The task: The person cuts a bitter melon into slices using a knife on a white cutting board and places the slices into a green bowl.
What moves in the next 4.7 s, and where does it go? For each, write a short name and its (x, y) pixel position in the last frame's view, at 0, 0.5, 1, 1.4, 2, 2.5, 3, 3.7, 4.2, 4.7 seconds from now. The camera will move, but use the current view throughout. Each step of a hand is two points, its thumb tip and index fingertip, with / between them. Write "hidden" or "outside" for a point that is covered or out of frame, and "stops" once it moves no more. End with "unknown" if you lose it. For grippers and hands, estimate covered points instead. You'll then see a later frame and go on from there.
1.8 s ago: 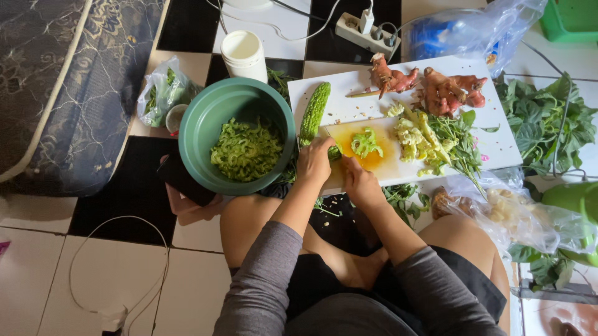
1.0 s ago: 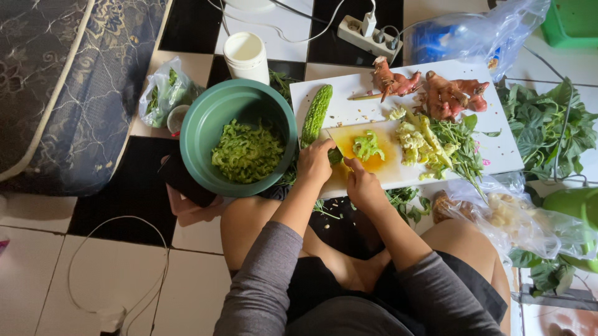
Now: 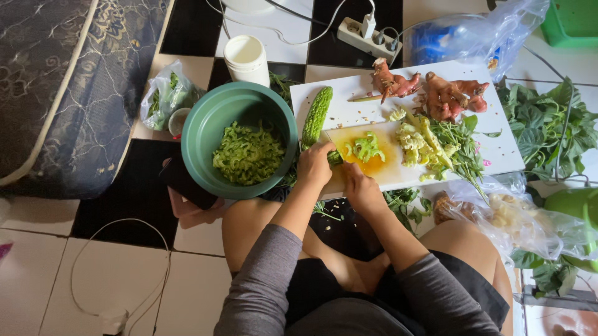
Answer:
kitchen knife: (341, 157) (362, 155) (381, 153) (368, 151) (249, 137) (291, 138) (379, 145) (357, 143) (261, 142) (328, 130)
cut piece of bitter melon: (333, 158) (318, 159) stops
bunch of bitter melon slices: (366, 147) (366, 147) (367, 144) (359, 142) (238, 133) (227, 151) hidden hidden hidden hidden
small bunch of bitter melon slices: hidden hidden hidden hidden (343, 149) (343, 149) (358, 143) (352, 136) (244, 133) hidden
left hand: (327, 164)/(333, 150) (351, 133)/(350, 136) (371, 157)/(361, 140) (365, 149)/(359, 136) (249, 136)/(234, 126) (270, 136)/(267, 124) (364, 158)/(355, 138) (354, 144)/(349, 129) (257, 140)/(245, 124) (312, 144)/(311, 132)
right hand: (347, 175)/(343, 167) (374, 169)/(369, 161) (387, 173)/(386, 168) (376, 173)/(373, 168) (264, 162)/(261, 152) (302, 157)/(299, 148) (385, 164)/(387, 159) (367, 163)/(361, 159) (275, 160)/(272, 152) (335, 150)/(332, 143)

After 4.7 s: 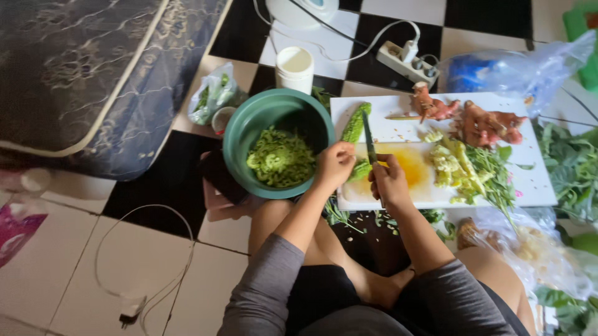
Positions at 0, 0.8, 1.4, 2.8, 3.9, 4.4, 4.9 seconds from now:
kitchen knife: (370, 146) (395, 173) (361, 152) (409, 167) (389, 168) (384, 167) (389, 168)
cut piece of bitter melon: (360, 170) (360, 170) hidden (380, 168) stops
left hand: (352, 157)/(352, 145) (393, 178)/(393, 167) (354, 151)/(356, 137) (377, 177)/(383, 162) (379, 175)/(383, 163) (376, 177)/(381, 166) (374, 174)/(382, 164)
right hand: (376, 165)/(372, 158) (405, 194)/(399, 190) (372, 172)/(366, 168) (413, 191)/(413, 184) (402, 195)/(394, 177) (390, 192)/(385, 175) (402, 195)/(394, 178)

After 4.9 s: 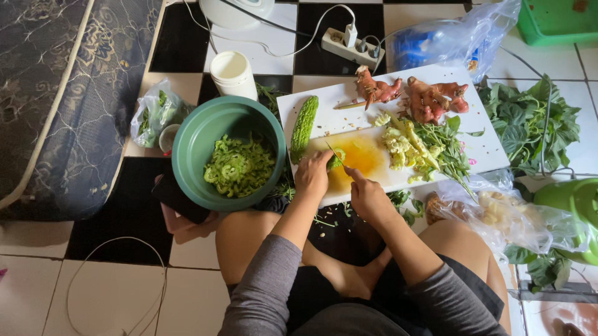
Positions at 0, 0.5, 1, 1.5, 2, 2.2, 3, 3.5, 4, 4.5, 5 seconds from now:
kitchen knife: (338, 160) (339, 159) (335, 156) (336, 158) (336, 158) (336, 158) (344, 161) (358, 157) (357, 172) (341, 151) (255, 176)
cut piece of bitter melon: (332, 161) (330, 161) (329, 163) (330, 162) (330, 163) (330, 162) hidden hidden (313, 169) stops
bunch of bitter melon slices: (340, 155) (340, 155) (340, 155) (340, 155) (340, 155) (340, 155) (340, 155) (348, 160) (348, 151) (334, 142) (226, 162)
left hand: (325, 167)/(332, 156) (324, 171)/(330, 158) (327, 169)/(332, 157) (326, 171)/(330, 158) (326, 171)/(330, 159) (327, 170)/(330, 158) (328, 157)/(322, 143) (335, 144)/(329, 143) (351, 162)/(347, 152) (336, 148)/(334, 132) (241, 160)/(231, 146)
right hand: (354, 184)/(345, 168) (351, 182)/(343, 169) (346, 179)/(338, 166) (354, 184)/(344, 169) (349, 182)/(341, 169) (352, 184)/(344, 170) (358, 181)/(355, 170) (369, 177)/(368, 171) (366, 183)/(365, 179) (352, 174)/(348, 168) (264, 188)/(263, 180)

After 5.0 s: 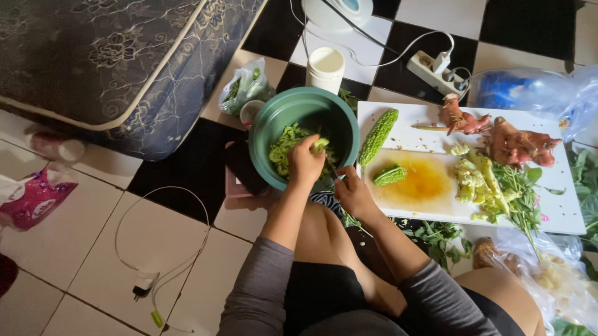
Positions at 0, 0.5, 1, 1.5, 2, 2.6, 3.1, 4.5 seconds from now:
kitchen knife: (332, 166) (378, 156) (420, 182) (417, 193) (421, 179) (414, 190) (420, 190) (411, 185)
cut piece of bitter melon: (389, 175) (389, 175) (401, 174) (403, 173) (404, 165) (404, 173) (407, 175) (397, 176)
left hand: (321, 148)/(315, 133) (365, 148)/(366, 129) (400, 185)/(403, 168) (398, 181)/(401, 169) (409, 176)/(416, 159) (399, 181)/(403, 171) (404, 186)/(410, 175) (394, 179)/(400, 171)
right hand: (338, 180)/(337, 172) (389, 182)/(388, 173) (428, 207)/(427, 199) (427, 208)/(423, 202) (429, 200)/(425, 194) (424, 209)/(420, 203) (427, 208)/(421, 203) (420, 208)/(418, 199)

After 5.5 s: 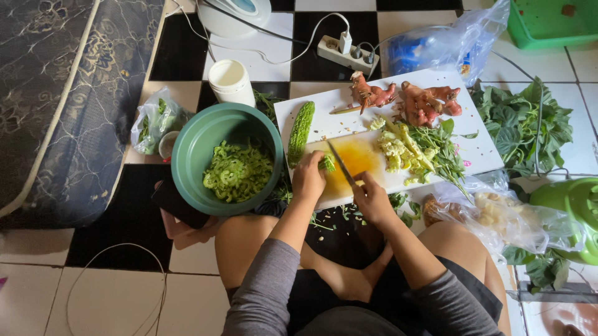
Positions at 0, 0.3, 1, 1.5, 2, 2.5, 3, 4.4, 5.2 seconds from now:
kitchen knife: (342, 167) (353, 165) (332, 166) (339, 173) (335, 170) (332, 164) (335, 170) (350, 156) (351, 170)
cut piece of bitter melon: (326, 163) (324, 166) (325, 167) (323, 166) (326, 166) (326, 167) (328, 167) hidden (310, 175)
left hand: (324, 171)/(326, 160) (322, 172)/(323, 162) (323, 171)/(325, 162) (323, 173)/(323, 161) (322, 171)/(325, 162) (321, 170)/(325, 164) (323, 171)/(325, 164) (331, 140)/(333, 143) (343, 155)/(341, 146)
right hand: (357, 185)/(354, 179) (362, 187)/(361, 180) (343, 190)/(336, 175) (350, 195)/(343, 181) (348, 196)/(341, 181) (342, 187)/(335, 176) (350, 195)/(342, 181) (365, 177)/(360, 168) (361, 188)/(357, 178)

